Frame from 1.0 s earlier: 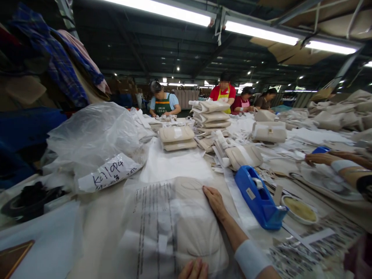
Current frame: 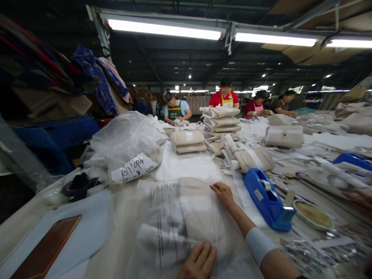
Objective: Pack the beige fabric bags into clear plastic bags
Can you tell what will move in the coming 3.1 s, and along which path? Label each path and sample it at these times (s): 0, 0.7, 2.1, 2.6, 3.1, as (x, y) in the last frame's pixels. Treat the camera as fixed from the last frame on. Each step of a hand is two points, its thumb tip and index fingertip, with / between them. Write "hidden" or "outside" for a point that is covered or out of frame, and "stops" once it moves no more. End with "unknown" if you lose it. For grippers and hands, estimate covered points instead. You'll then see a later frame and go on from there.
beige fabric bag in clear plastic bag: (189, 219) (191, 217) (190, 218) (190, 214) (193, 212)
left hand: (214, 272)/(215, 254) outside (194, 274)/(201, 275) (193, 251)/(191, 266) (190, 239)/(190, 253)
right hand: (211, 185)/(211, 190) (226, 264)/(216, 240) (228, 266)/(223, 275) (220, 247)/(223, 260) (214, 240)/(219, 250)

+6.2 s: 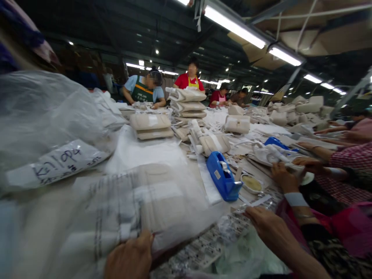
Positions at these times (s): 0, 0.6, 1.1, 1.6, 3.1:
piece of clear tape: (241, 209) (161, 234) (160, 233) hidden hidden
right hand: (251, 214)/(249, 222) (175, 235)/(174, 238) (165, 227)/(170, 220) (169, 252)/(157, 238) (176, 248)/(158, 241)

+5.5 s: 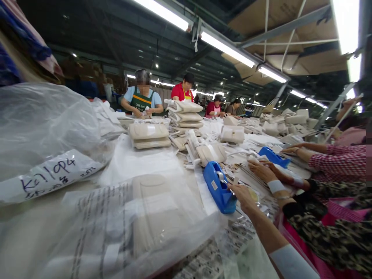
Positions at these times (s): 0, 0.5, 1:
piece of clear tape: hidden (234, 203) (215, 222)
right hand: (227, 183)/(227, 191) (239, 204)/(236, 208) (219, 229)/(219, 227)

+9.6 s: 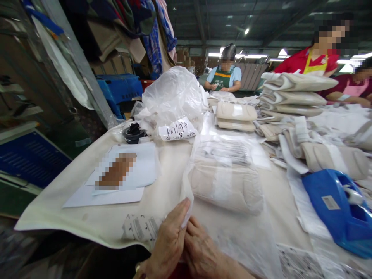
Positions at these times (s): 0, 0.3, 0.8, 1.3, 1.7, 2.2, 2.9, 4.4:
left hand: (183, 219)/(189, 203) (190, 221)/(199, 213) (178, 226)/(192, 221) (174, 215)/(189, 211) (185, 218)/(193, 213) (188, 212)/(199, 211) (187, 210)/(197, 211) (195, 183)/(209, 180)
right hand: (180, 247)/(168, 238) (181, 265)/(173, 261) (197, 243)/(192, 217) (205, 250)/(192, 224) (205, 239)/(195, 230) (289, 250)/(266, 229) (263, 231)/(252, 228) (259, 197)/(264, 211)

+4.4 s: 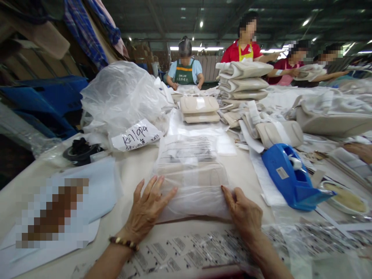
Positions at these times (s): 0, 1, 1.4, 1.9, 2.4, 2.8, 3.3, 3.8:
beige fabric bag in clear plastic bag: (191, 183) (193, 181) (193, 179) (192, 177) (192, 175) (193, 181) stops
piece of clear tape: hidden hidden hidden (348, 185) (329, 221) (294, 236) (204, 182) (211, 177)
left hand: (159, 196)/(173, 188) (192, 187)/(194, 172) unknown
right hand: (225, 190)/(233, 200) (257, 186)/(255, 196) (342, 180)/(334, 190) (356, 192)/(347, 197) (340, 219)/(336, 225) (302, 244)/(302, 255) (208, 185)/(212, 187) (213, 174)/(217, 172)

